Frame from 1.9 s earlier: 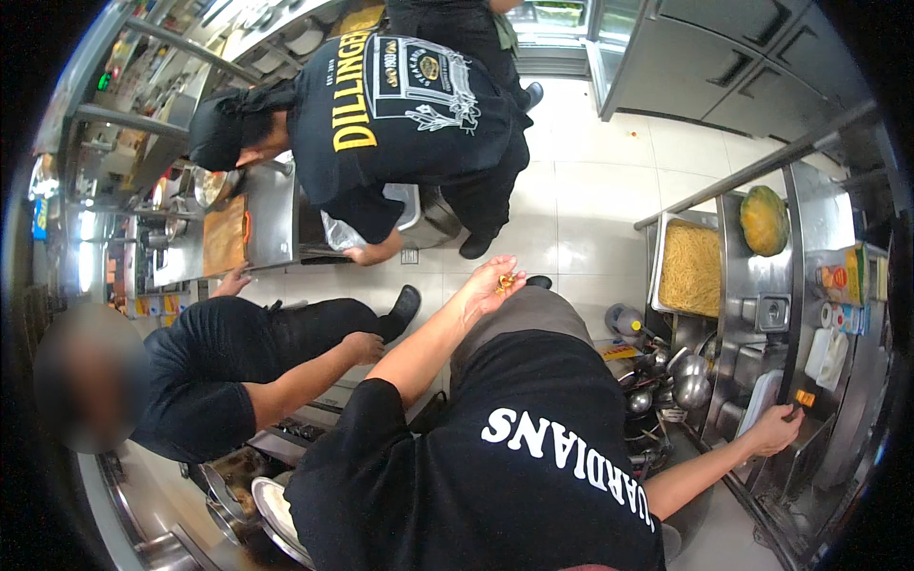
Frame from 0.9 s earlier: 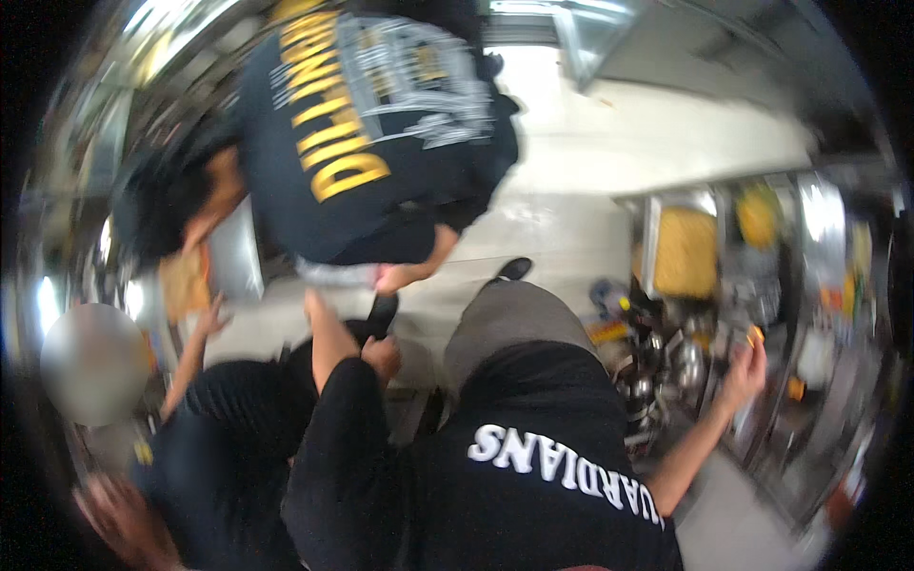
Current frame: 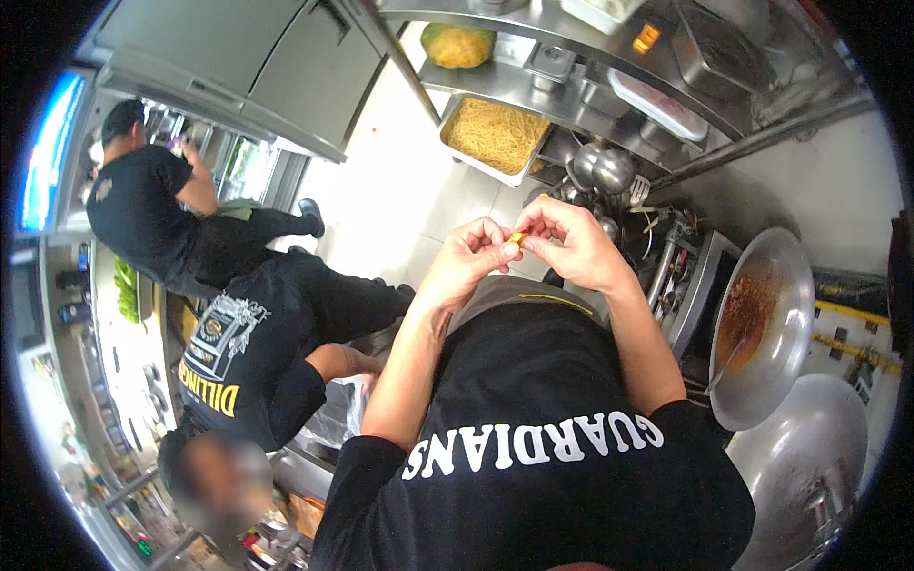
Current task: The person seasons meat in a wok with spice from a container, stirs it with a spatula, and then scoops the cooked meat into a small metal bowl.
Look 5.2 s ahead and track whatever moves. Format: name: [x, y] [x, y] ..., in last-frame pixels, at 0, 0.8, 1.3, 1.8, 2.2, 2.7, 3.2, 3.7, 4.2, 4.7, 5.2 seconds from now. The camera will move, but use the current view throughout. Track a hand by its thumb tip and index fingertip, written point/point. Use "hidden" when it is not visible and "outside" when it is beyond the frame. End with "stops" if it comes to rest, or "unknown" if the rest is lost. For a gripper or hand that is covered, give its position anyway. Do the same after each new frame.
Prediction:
bouillon cube with yellow foil wrapper: [516, 238] [539, 219] [536, 230] [518, 225] [502, 242] [501, 244] [535, 245] [510, 244] [586, 248] [533, 239] [426, 313]
left hand: [513, 251]/[501, 246] [524, 228]/[529, 218] [514, 244]/[504, 244] [505, 222]/[503, 215] [493, 221]/[489, 218] [492, 249]/[486, 230] [528, 244]/[529, 228] [504, 253]/[501, 227] [566, 238]/[565, 217] [528, 222]/[528, 210] [421, 318]/[416, 317]
right hand: [530, 245]/[523, 232] [553, 232]/[557, 224] [563, 218]/[550, 225] [544, 226]/[545, 228] [533, 236]/[540, 227] [535, 250]/[542, 245] [606, 247]/[601, 235] [784, 334]/[797, 329] [600, 264]/[612, 246] [733, 283]/[739, 272] [671, 65]/[667, 45]

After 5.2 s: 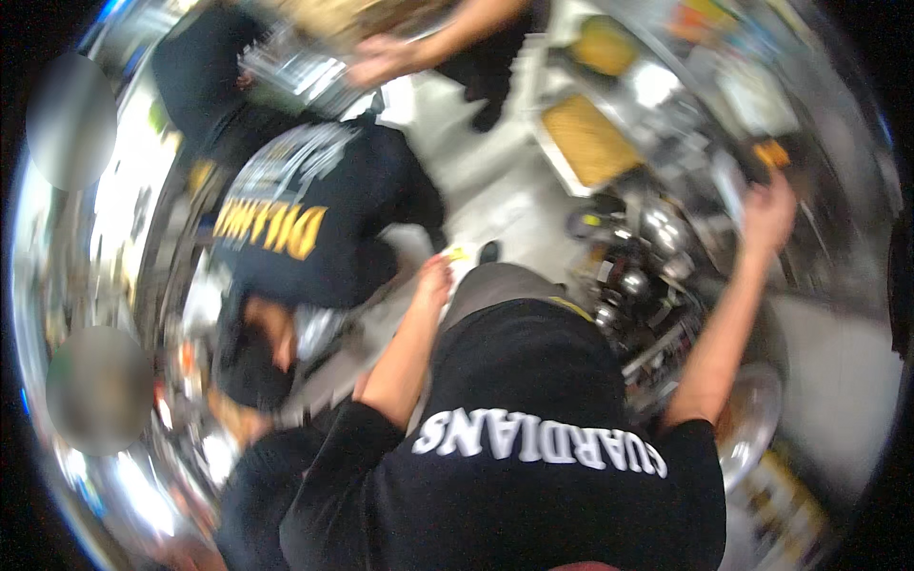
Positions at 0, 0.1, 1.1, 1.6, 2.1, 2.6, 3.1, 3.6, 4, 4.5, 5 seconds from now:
bouillon cube with yellow foil wrapper: [456, 257] [437, 292] hidden hidden hidden hidden hidden hidden hidden hidden hidden
bouillon cube with yellow foil wrapper: [773, 158] [769, 166] [611, 246] [635, 266] [633, 265] [633, 255] [640, 227] [652, 226] [649, 244] [678, 291] [616, 237]
left hand: [448, 259]/[444, 256] [430, 292]/[427, 291] [558, 261]/[567, 227] [620, 277]/[624, 253] [604, 255]/[611, 256] [608, 252]/[615, 233] [623, 210]/[625, 205] [634, 229]/[643, 214] [634, 229]/[637, 227] [663, 283]/[660, 283] [606, 231]/[605, 229]
right hand: [765, 191]/[772, 175] [767, 164]/[774, 160] [618, 242]/[615, 241] [634, 275]/[642, 270] [632, 272]/[634, 271] [636, 260]/[633, 259] [635, 250]/[650, 233] [641, 237]/[646, 230] [718, 357]/[724, 358] [665, 306]/[676, 301] [733, 416]/[740, 419]

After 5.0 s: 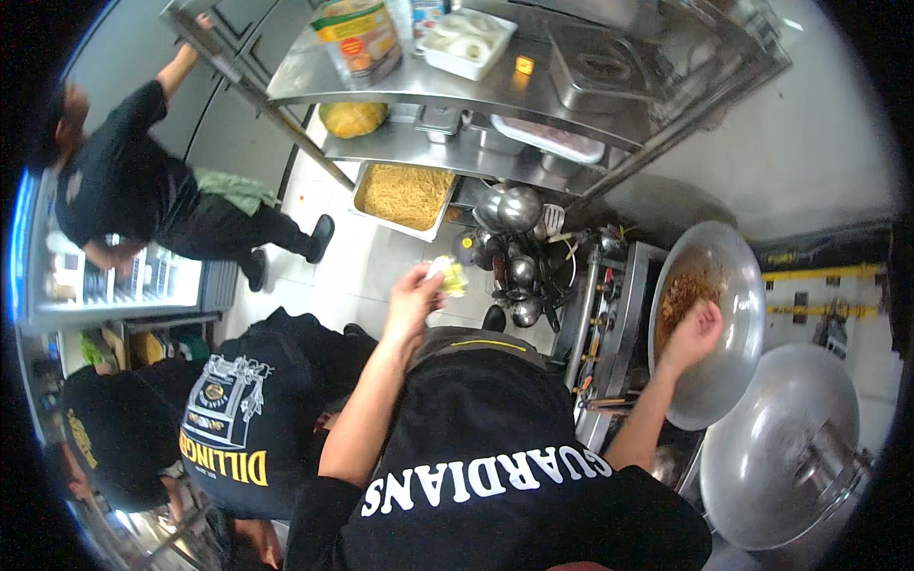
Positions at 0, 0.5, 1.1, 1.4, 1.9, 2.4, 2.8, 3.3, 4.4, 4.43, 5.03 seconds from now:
bouillon cube with yellow foil wrapper: [448, 276] [379, 409] hidden hidden hidden hidden hidden hidden hidden hidden hidden
bouillon cube with yellow foil wrapper: [524, 64] [524, 64] [473, 160] [442, 224] [406, 333] [411, 323] [407, 318] [423, 334] [418, 309] [421, 308] [452, 279]
left hand: [441, 274]/[441, 271] [383, 407]/[383, 411] [316, 485]/[316, 480] [399, 450]/[401, 450] [413, 342]/[413, 308] [430, 333]/[410, 306] [415, 324]/[402, 308] [408, 347]/[405, 348] [412, 313]/[410, 289] [414, 312]/[410, 288] [445, 277]/[444, 263]
right hand: [697, 305]/[706, 301] [538, 138]/[538, 113] [544, 66]/[556, 60] [454, 224]/[456, 204] [422, 330]/[424, 321] [431, 317]/[427, 311] [433, 315]/[429, 310] [448, 308]/[444, 311] [434, 305]/[433, 298] [437, 302]/[438, 293] [568, 249]/[563, 236]

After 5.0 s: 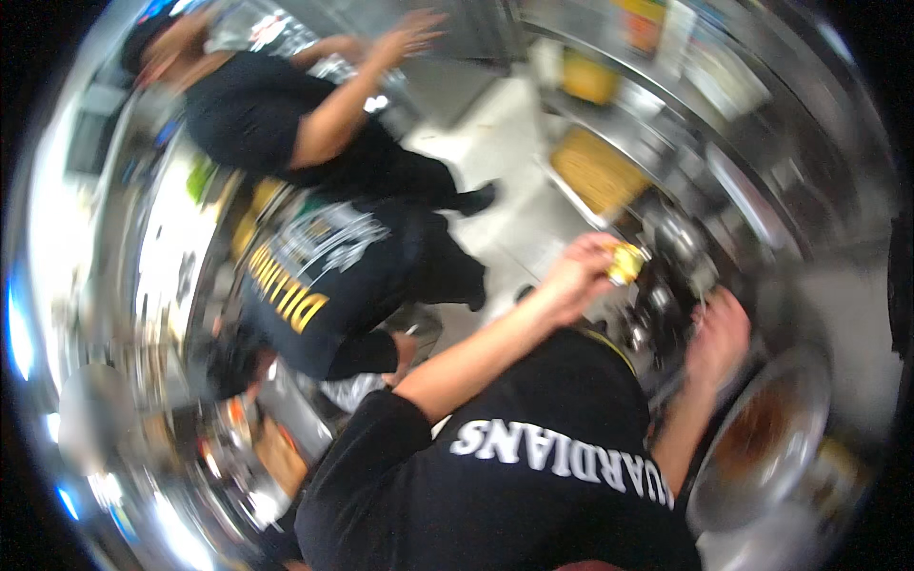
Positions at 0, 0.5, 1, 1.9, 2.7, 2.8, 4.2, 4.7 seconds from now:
bouillon cube with yellow foil wrapper: [624, 263] [584, 266] [597, 258] [530, 292] [378, 392] [373, 389] [364, 379] [355, 365]
left hand: [616, 258]/[621, 247] [580, 260]/[579, 254] [593, 254]/[590, 245] [524, 288]/[515, 270] [384, 392]/[382, 394] [371, 394]/[370, 398] [367, 385]/[365, 389] [356, 366]/[358, 369]
right hand: [719, 308]/[720, 295] [743, 300]/[751, 293] [719, 266]/[727, 254] [533, 286]/[528, 273] [582, 243]/[579, 238] [597, 243]/[595, 237] [729, 329]/[747, 316] [656, 249]/[664, 224]

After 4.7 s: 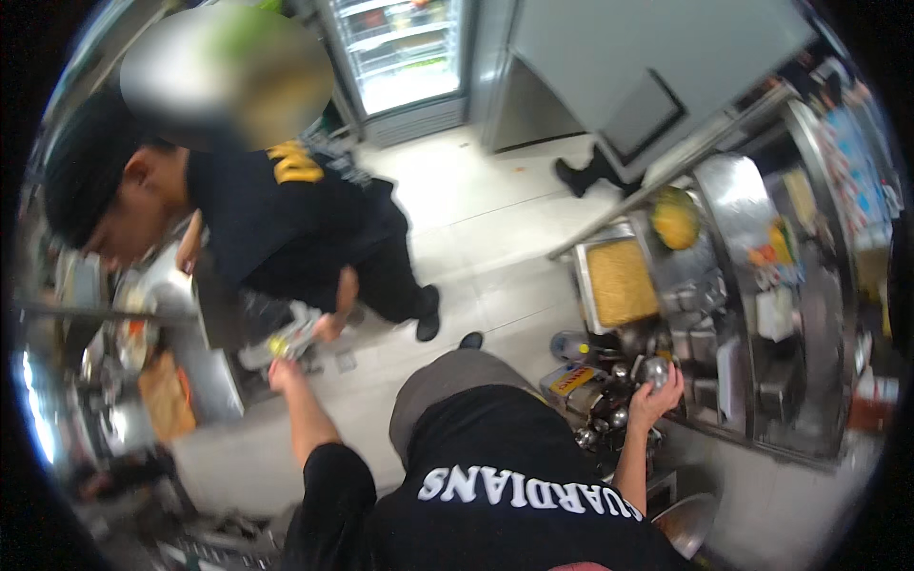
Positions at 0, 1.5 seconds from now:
left hand: [279, 348]/[280, 352] [427, 342]/[419, 341]
right hand: [656, 382]/[676, 366] [640, 447]/[662, 437]

